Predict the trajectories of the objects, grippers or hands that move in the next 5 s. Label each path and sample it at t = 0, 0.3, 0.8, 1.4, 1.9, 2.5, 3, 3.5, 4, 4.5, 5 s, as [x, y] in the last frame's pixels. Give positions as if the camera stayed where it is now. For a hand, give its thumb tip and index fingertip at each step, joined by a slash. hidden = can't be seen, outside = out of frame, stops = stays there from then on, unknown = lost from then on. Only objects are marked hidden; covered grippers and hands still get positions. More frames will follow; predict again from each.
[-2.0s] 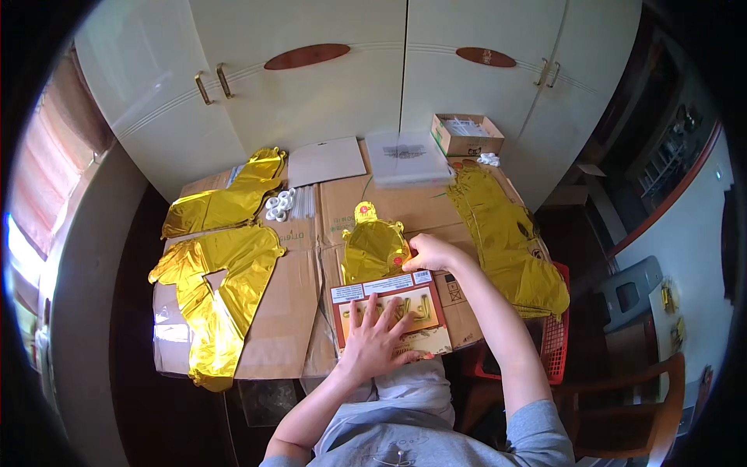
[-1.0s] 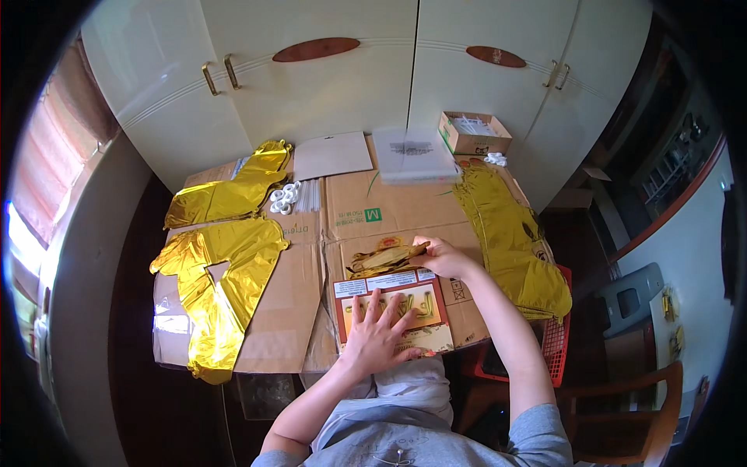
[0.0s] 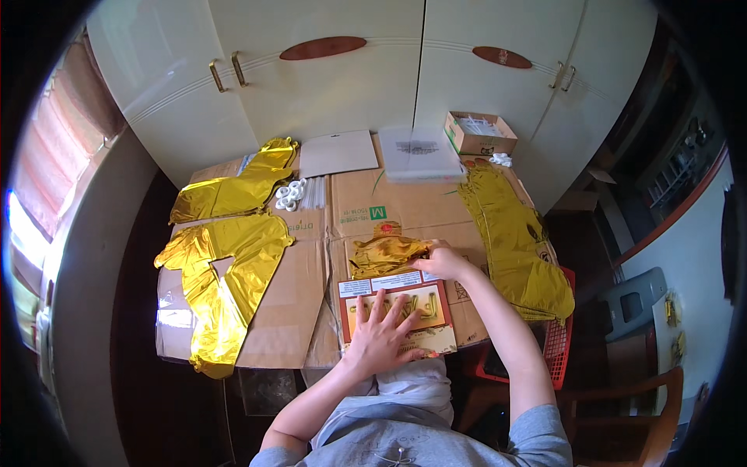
gold foil balloon: [386, 255] [389, 253] [393, 259] [393, 302] [396, 304] [398, 304] [403, 303] [403, 302] [402, 307] [398, 307] [395, 307]
right hand: [408, 263]/[408, 251] [410, 261]/[408, 251] [414, 267]/[409, 252] [427, 306]/[406, 302] [428, 315]/[412, 311] [422, 320]/[410, 311] [418, 370]/[410, 319] [423, 367]/[417, 315] stops

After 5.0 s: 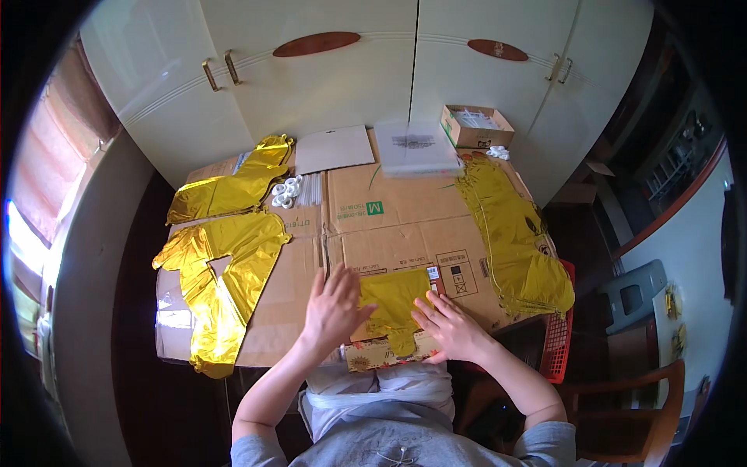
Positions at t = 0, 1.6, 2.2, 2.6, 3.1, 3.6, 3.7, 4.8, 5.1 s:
FALL printed backing card: [393, 318] [492, 261] stops
left hand: [372, 309]/[356, 274] [406, 326]/[422, 290] [404, 328]/[416, 279] [405, 329]/[414, 275] [365, 294]/[364, 256] [397, 334]/[380, 287] [397, 336]/[380, 288] [353, 315]/[350, 284] [350, 309]/[339, 272]
right hand: [426, 363]/[418, 312] [522, 298]/[517, 289] [420, 312]/[420, 294] [421, 316]/[421, 277] [422, 316]/[421, 272] [427, 313]/[424, 272] [427, 314]/[425, 272] [388, 315]/[387, 278] unknown

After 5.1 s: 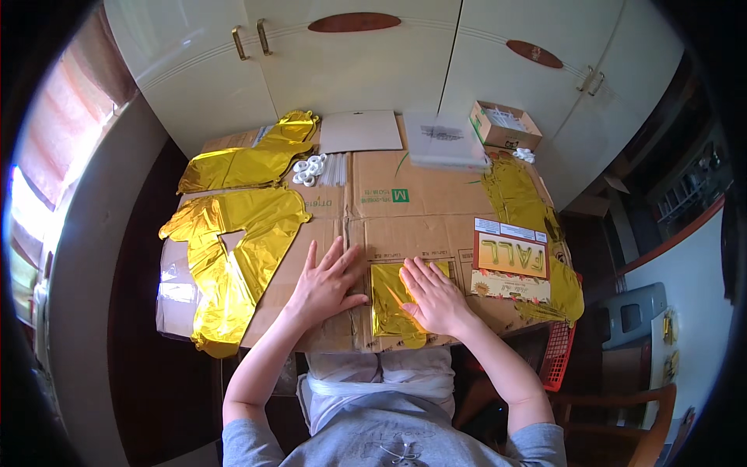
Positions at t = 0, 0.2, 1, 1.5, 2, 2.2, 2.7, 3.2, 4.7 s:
gold foil balloon: [406, 299] [406, 298] [404, 298] [406, 299] [408, 298] [408, 298] [408, 298] [407, 303] [371, 331]
FALL printed backing card: [511, 260] [511, 260] [511, 260] [511, 260] [511, 260] [511, 260] [511, 260] [511, 260] [462, 288]
left hand: [365, 296]/[358, 257] [376, 303]/[367, 255] [386, 310]/[394, 284] [391, 308]/[394, 286] [390, 318]/[393, 285] [390, 321]/[395, 283] [386, 333]/[396, 286] [390, 355]/[398, 304] [344, 343]/[359, 323]

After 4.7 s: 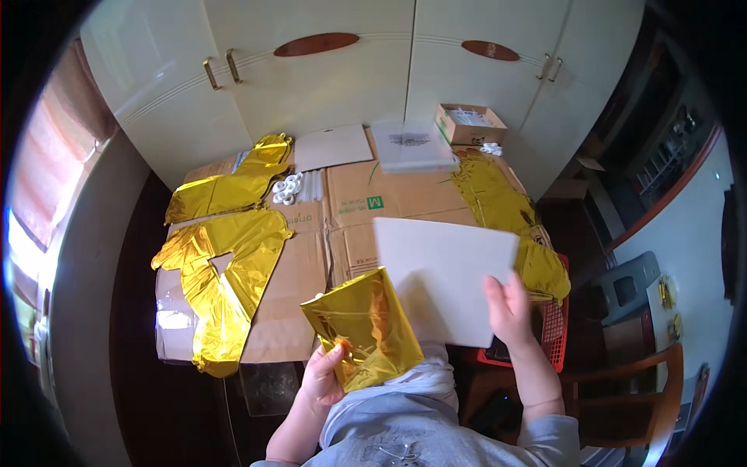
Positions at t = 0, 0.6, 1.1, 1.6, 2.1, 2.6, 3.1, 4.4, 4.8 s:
gold foil balloon: [364, 330] [394, 330] [391, 328] [358, 339] [341, 315] [348, 307] [355, 328] [373, 357] [363, 345]
FALL printed backing card: [446, 280] [398, 325] [393, 324] [362, 335] [346, 303] [355, 288] [361, 317] [376, 355] [365, 342]
clear plastic bag with warning text: [411, 145] [411, 145] [411, 145] [411, 145] [411, 145] [411, 145] [418, 150] [404, 256] [404, 263]
left hand: [340, 344]/[353, 325] [370, 337]/[379, 328] [354, 345]/[353, 328] [338, 362]/[341, 352] [328, 341]/[320, 345] [334, 326]/[329, 330] [337, 353]/[337, 343] [355, 378]/[359, 372] [351, 368]/[355, 360]
right hand: [481, 282]/[477, 272] [419, 314]/[419, 291] [415, 312]/[410, 287] [385, 265]/[382, 255] [496, 155]/[499, 152] [495, 147]/[498, 149] [408, 201]/[411, 176] [406, 296]/[405, 294] [402, 309]/[405, 307]

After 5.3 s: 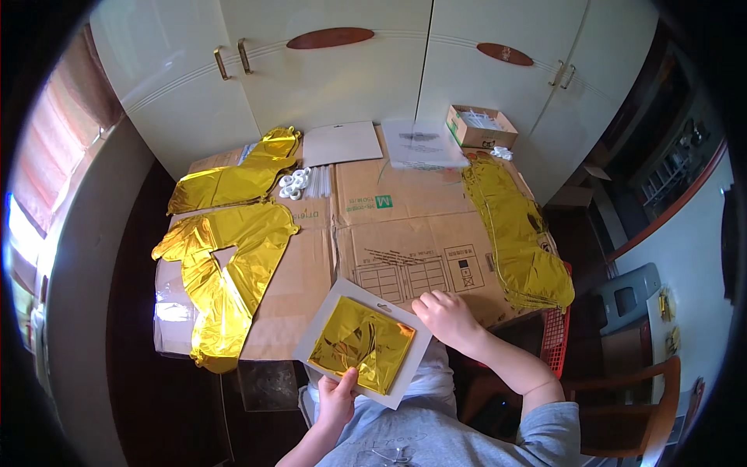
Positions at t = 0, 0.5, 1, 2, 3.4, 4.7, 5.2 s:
gold foil balloon: [363, 344] [366, 341] [368, 341] [367, 362] [360, 352] [360, 351] [363, 344]
FALL printed backing card: [365, 342] [367, 338] [369, 339] [368, 359] [360, 348] [360, 348] [364, 340]
clear plastic bag with warning text: [397, 263] [399, 263] [398, 272] [397, 282] [373, 271] [381, 273] [383, 277]
left hand: [352, 370]/[355, 361] [362, 367]/[366, 361] [365, 369]/[369, 361] [357, 389]/[359, 379] [352, 377]/[358, 371] [354, 377]/[359, 369] [363, 371]/[366, 364]
right hand: [424, 311]/[424, 311] [401, 314]/[404, 312] [390, 320]/[390, 297] [396, 332]/[392, 314] [397, 316]/[395, 297] [417, 322]/[417, 323] [402, 326]/[405, 323]

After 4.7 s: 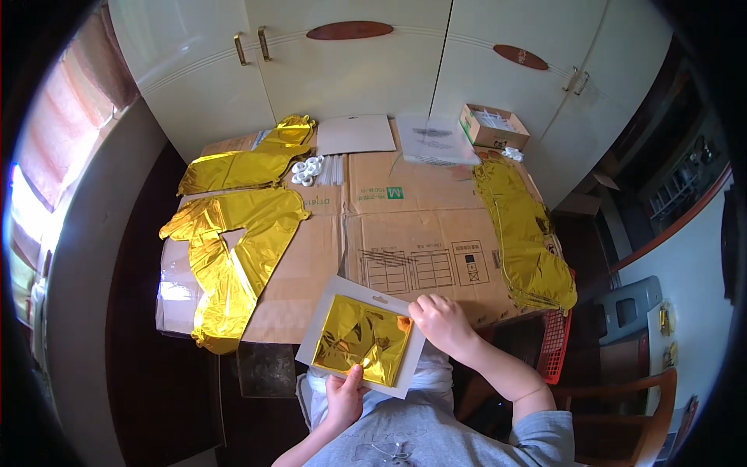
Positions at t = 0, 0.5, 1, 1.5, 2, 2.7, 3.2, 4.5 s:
gold foil balloon: [363, 340] [366, 333] [372, 328] [377, 321] [385, 315] [391, 299] [389, 297] [394, 292]
FALL printed backing card: [363, 336] [367, 329] [373, 323] [378, 315] [385, 308] [391, 292] [387, 288] [392, 282]
clear plastic bag with warning text: [389, 263] [390, 267] [386, 283] [386, 287] [388, 290] [391, 291] [389, 290] [392, 284]
left hand: [355, 365]/[360, 358] [364, 359]/[368, 353] [367, 355]/[372, 350] [366, 360]/[372, 362] [373, 356]/[382, 355] [378, 355]/[387, 347] [377, 356]/[383, 342] [357, 334]/[364, 328]
right hand: [421, 314]/[422, 314] [406, 316]/[410, 314] [402, 335]/[403, 334] [403, 341]/[401, 336] [404, 346]/[404, 334] [394, 337]/[389, 319] [393, 335]/[389, 317] [403, 328]/[400, 322]

